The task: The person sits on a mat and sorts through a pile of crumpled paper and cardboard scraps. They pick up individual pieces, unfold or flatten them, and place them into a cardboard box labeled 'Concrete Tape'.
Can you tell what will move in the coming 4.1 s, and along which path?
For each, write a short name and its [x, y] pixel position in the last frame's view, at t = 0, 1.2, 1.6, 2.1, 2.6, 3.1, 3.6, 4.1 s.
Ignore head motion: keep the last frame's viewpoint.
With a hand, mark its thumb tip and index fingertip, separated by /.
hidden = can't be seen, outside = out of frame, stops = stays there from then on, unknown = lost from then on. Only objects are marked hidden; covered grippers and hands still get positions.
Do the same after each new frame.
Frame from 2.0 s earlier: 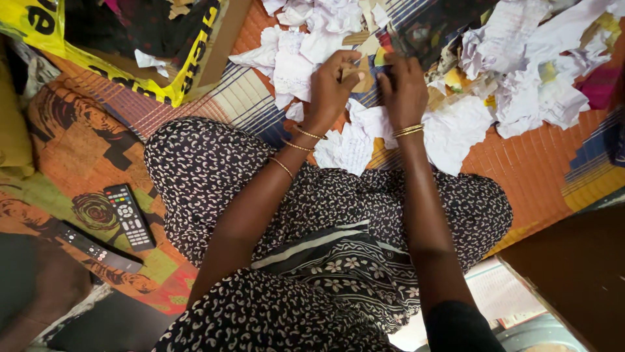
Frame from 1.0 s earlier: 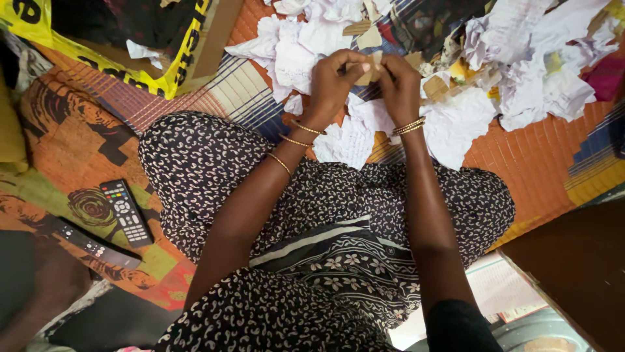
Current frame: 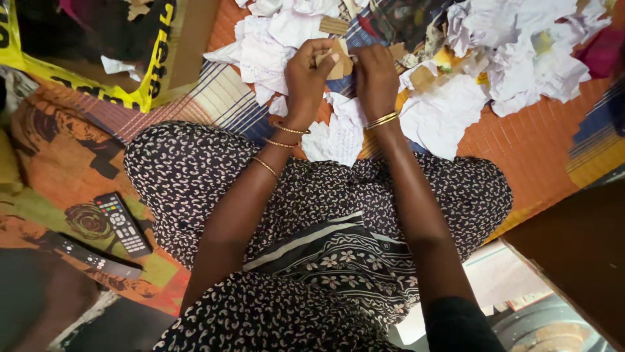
bunch of brown cardboard scraps: [337, 61] [326, 55] [320, 47] [309, 34] [336, 45] [353, 63] [352, 62] [346, 57]
left hand: [334, 56]/[332, 45] [328, 48]/[322, 38] [317, 41]/[313, 35] [308, 30]/[301, 21] [335, 38]/[331, 29] [348, 62]/[353, 45] [342, 45]/[354, 43] [341, 63]/[351, 36]
right hand: [357, 60]/[354, 53] [340, 76]/[333, 57] [347, 67]/[336, 51] outside [380, 36]/[379, 29] [385, 68]/[384, 71] [368, 69]/[366, 75] [384, 64]/[385, 66]

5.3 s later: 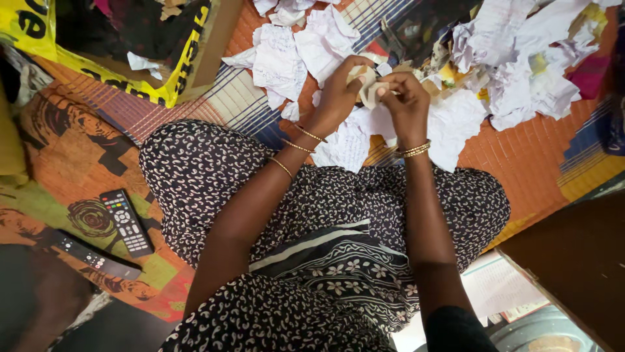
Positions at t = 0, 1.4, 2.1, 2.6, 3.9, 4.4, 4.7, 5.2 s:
bunch of brown cardboard scraps: [364, 85] [366, 78] [368, 83] [352, 75] [351, 77] [355, 75] [365, 82] [357, 82]
left hand: [360, 81]/[369, 64] [370, 77]/[375, 67] [371, 88]/[377, 74] [357, 71]/[360, 58] [358, 82]/[364, 58] [365, 84]/[364, 56] [373, 93]/[375, 63] [354, 92]/[366, 66]
right hand: [379, 90]/[384, 80] [371, 91]/[367, 71] [367, 92]/[384, 66] [405, 83]/[405, 65] [407, 84]/[410, 76] [418, 83]/[425, 76] [381, 94]/[386, 83] [435, 80]/[436, 62]

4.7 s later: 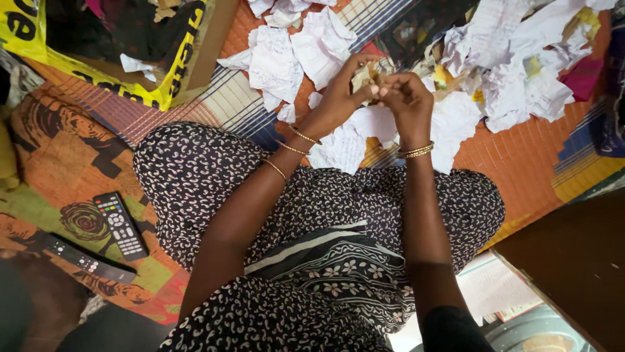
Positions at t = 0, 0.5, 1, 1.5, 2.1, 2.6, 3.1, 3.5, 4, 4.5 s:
bunch of brown cardboard scraps: [366, 79] [358, 79] [359, 79] [360, 79] [358, 81] [355, 79] [354, 76] [346, 73] [335, 66] [314, 60]
twisted beige paper strip: [398, 74] [398, 74] [398, 74] [398, 74] [398, 74] [398, 74] [398, 74] [398, 74] [380, 96] [373, 85]
left hand: [374, 90]/[376, 59] [355, 89]/[367, 62] [357, 87]/[366, 61] [363, 82]/[369, 59] [360, 92]/[371, 64] [356, 90]/[366, 64] [369, 83]/[367, 66] [355, 77]/[358, 59] [344, 74]/[346, 54] [325, 66]/[312, 31]
right hand: [383, 91]/[387, 80] [438, 76]/[439, 59] [441, 75]/[443, 55] [395, 74]/[400, 70] [433, 67]/[437, 41] [433, 64]/[444, 52] [374, 83]/[372, 73] [418, 77]/[427, 44] [411, 102]/[411, 89] [400, 77]/[412, 56]

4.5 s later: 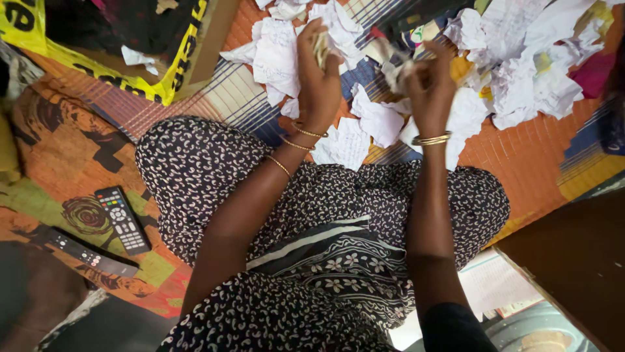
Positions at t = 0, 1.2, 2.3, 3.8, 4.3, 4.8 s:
bunch of brown cardboard scraps: [321, 51] [369, 91] [342, 66] [355, 67] [361, 79] [353, 72]
left hand: [332, 58]/[320, 21] [374, 75]/[387, 66] [357, 61]/[359, 68] [364, 66]/[369, 55] [363, 84]/[375, 64] [353, 81]/[366, 61]
right hand: [408, 70]/[421, 49] [421, 87]/[432, 83] [383, 80]/[389, 63] [380, 84]/[384, 72] [383, 85]/[386, 71] [433, 67]/[435, 50]

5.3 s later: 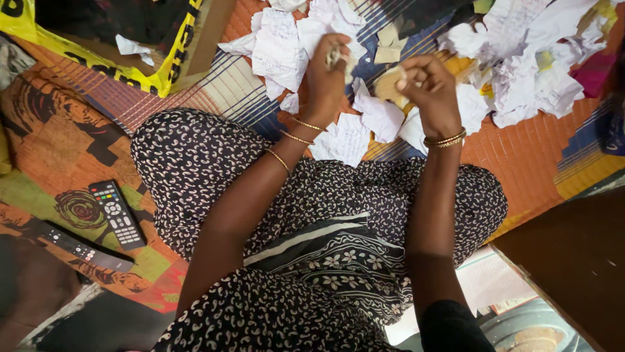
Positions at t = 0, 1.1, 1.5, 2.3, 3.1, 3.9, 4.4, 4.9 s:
bunch of brown cardboard scraps: [337, 58] [365, 65] [368, 66] [369, 68] [364, 67] [316, 31] outside outside
left hand: [345, 61]/[348, 42] [371, 53]/[374, 45] [371, 68]/[377, 49] [373, 73]/[382, 50] [369, 73]/[376, 48] [332, 22]/outside outside outside
right hand: [397, 87]/[404, 69] [409, 70]/[413, 68] [392, 79]/[396, 84] [389, 72]/[394, 68] [392, 82]/[398, 44] [530, 74]/[532, 79] [615, 182]/[618, 181] [575, 200]/[585, 198]

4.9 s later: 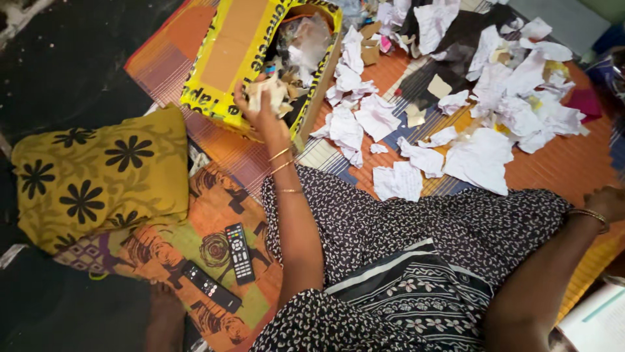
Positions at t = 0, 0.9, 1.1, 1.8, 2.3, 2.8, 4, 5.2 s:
bunch of brown cardboard scraps: [267, 96] [300, 100] stops
white handwritten paper piece: [403, 182] [403, 182] [412, 187] [434, 152] [428, 156] [423, 160] [419, 146] [424, 142]
left hand: [268, 92]/[244, 84] [324, 93]/[322, 87] [373, 123]/[375, 115] [425, 154]/[414, 155] [416, 156]/[416, 148] [426, 162]/[419, 147] [408, 141]/[402, 134] [417, 137]/[412, 134]
right hand: outside [492, 163]/[487, 151] [418, 188]/[431, 176] [434, 163]/[447, 147] [439, 160]/[441, 149] [427, 163]/[431, 162] [441, 141]/[439, 150] [439, 141]/[444, 146]

